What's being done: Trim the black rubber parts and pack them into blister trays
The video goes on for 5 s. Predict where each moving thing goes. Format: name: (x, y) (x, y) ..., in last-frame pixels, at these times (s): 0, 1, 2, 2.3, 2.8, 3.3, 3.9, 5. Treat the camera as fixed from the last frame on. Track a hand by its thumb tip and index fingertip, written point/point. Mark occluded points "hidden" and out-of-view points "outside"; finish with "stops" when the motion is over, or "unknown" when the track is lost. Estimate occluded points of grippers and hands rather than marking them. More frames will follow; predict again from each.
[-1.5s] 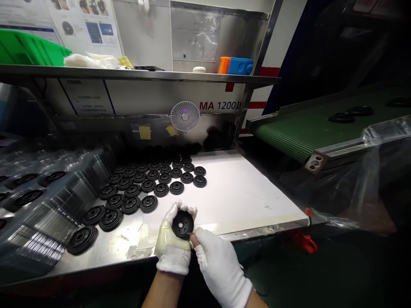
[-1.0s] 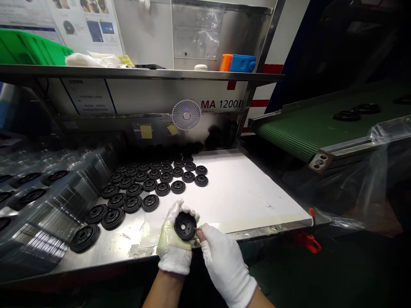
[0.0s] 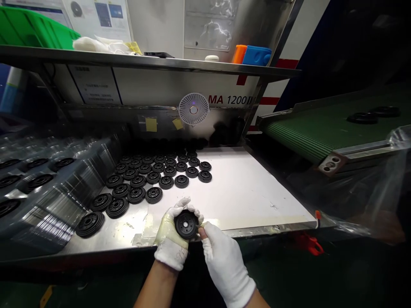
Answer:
utility knife: (201, 227) (199, 229) (201, 227) (197, 230) (196, 233) (194, 240) (199, 229) (213, 235)
left hand: (184, 206)/(186, 199) (184, 203)/(183, 198) (185, 203)/(189, 194) (185, 200)/(184, 199) (184, 202)/(183, 199) (181, 202)/(180, 198) (176, 204)/(176, 200) (167, 208)/(171, 202)
right hand: (203, 230)/(203, 241) (203, 231)/(204, 241) (203, 229)/(202, 239) (200, 233)/(201, 243) (200, 236)/(201, 246) (197, 240)/(202, 257) (200, 234)/(202, 245) (201, 238)/(204, 232)

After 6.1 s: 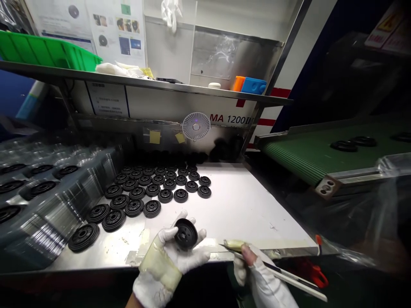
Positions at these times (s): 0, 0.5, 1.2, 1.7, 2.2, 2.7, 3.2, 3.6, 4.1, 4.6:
black rubber disc: (185, 234) (186, 248) (189, 252) (192, 254) (192, 255) (190, 259) (191, 251) (198, 256) stops
utility knife: (270, 269) (259, 256) (243, 256) (242, 262) (243, 263) (237, 262) (246, 263) (242, 259) stops
left hand: (179, 227)/(184, 216) (180, 231)/(183, 220) (180, 235)/(193, 238) (180, 248)/(187, 234) (184, 249)/(188, 236) (184, 252)/(186, 240) (188, 243)/(190, 233) (194, 253)/(188, 242) (211, 262)/(206, 245) (214, 264)/(211, 248)
right hand: (239, 244)/(230, 246) (230, 245)/(228, 244) (207, 245)/(207, 255) (206, 246)/(208, 252) (204, 247)/(208, 255) (203, 248)/(205, 261) (213, 245)/(213, 251) (219, 248)/(225, 255) (220, 249)/(226, 265) (218, 250)/(226, 269)

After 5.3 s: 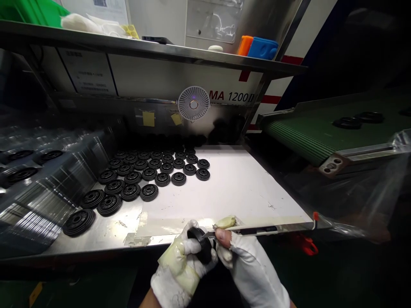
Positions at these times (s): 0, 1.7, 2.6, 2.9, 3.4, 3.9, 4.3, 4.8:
black rubber disc: (200, 245) hidden (200, 168) stops
black rubber disc: (347, 123) (352, 113) hidden (209, 264) (186, 198) (177, 190) stops
utility knife: (243, 232) (353, 109) (278, 286) (225, 215) (200, 202) (190, 199) (189, 204) (187, 206)
right hand: (217, 229)/(228, 248) (329, 122)/(343, 118) outside/(269, 307) (228, 224)/(225, 232) (202, 202)/(202, 213) (192, 201)/(189, 207) (191, 205)/(187, 210) (188, 206)/(185, 214)

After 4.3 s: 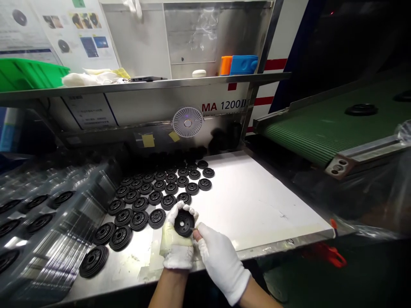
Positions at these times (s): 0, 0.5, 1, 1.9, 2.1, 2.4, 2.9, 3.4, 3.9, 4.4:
black rubber disc: (184, 223) (184, 223) (180, 224) (184, 228) (182, 226) (187, 229) (189, 230) (188, 231) stops
utility knife: (196, 231) (195, 233) (193, 234) (198, 237) (196, 238) (201, 237) (201, 238) (202, 240) (201, 242) (199, 243)
left hand: (181, 206)/(181, 206) (180, 208)/(179, 201) (174, 205)/(174, 205) (180, 212)/(182, 205) (178, 207)/(179, 209) (182, 215)/(183, 207) (184, 214)/(188, 206) (185, 215)/(187, 209) (186, 216)/(188, 208) (183, 218)/(185, 210)
right hand: (199, 232)/(195, 238) (196, 234)/(194, 242) (194, 236)/(193, 244) (198, 238)/(196, 242) (197, 240)/(194, 244) (200, 240)/(199, 245) (202, 240)/(201, 246) (202, 242)/(201, 248) (202, 244)/(200, 249) (200, 246)/(199, 253)

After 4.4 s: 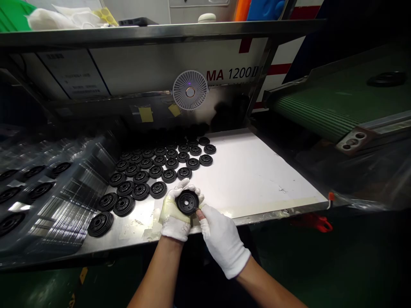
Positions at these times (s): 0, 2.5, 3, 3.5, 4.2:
black rubber disc: (187, 202) hidden hidden (198, 175) (198, 175)
black rubber disc: (387, 80) (410, 56) (305, 139) (238, 191) (195, 196)
utility knife: (199, 210) (409, 31) (311, 118) (244, 177) (223, 192)
right hand: (200, 213)/(199, 219) (398, 32)/(395, 51) unknown

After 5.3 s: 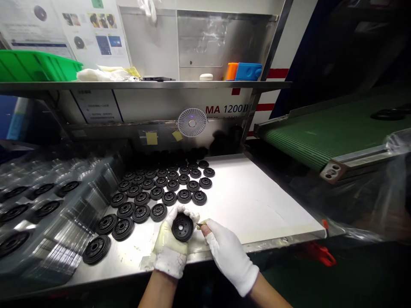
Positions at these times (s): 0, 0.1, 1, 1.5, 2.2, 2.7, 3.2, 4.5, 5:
utility knife: (202, 226) (201, 226) (197, 233) (195, 233) (191, 237) (191, 234) (191, 235) (192, 243) (193, 244)
left hand: (181, 207)/(181, 210) (183, 209)/(182, 207) (181, 211)/(179, 202) (177, 210)/(174, 203) (173, 208)/(172, 207) (172, 209)/(170, 208) (172, 208)/(170, 205) (180, 209)/(179, 209) (181, 212)/(179, 209)
right hand: (204, 226)/(204, 238) (202, 227)/(203, 238) (201, 234)/(200, 245) (197, 236)/(196, 247) (194, 238)/(194, 248) (194, 236)/(193, 245) (194, 237)/(192, 248) (194, 244)/(193, 251) (196, 244)/(195, 253)

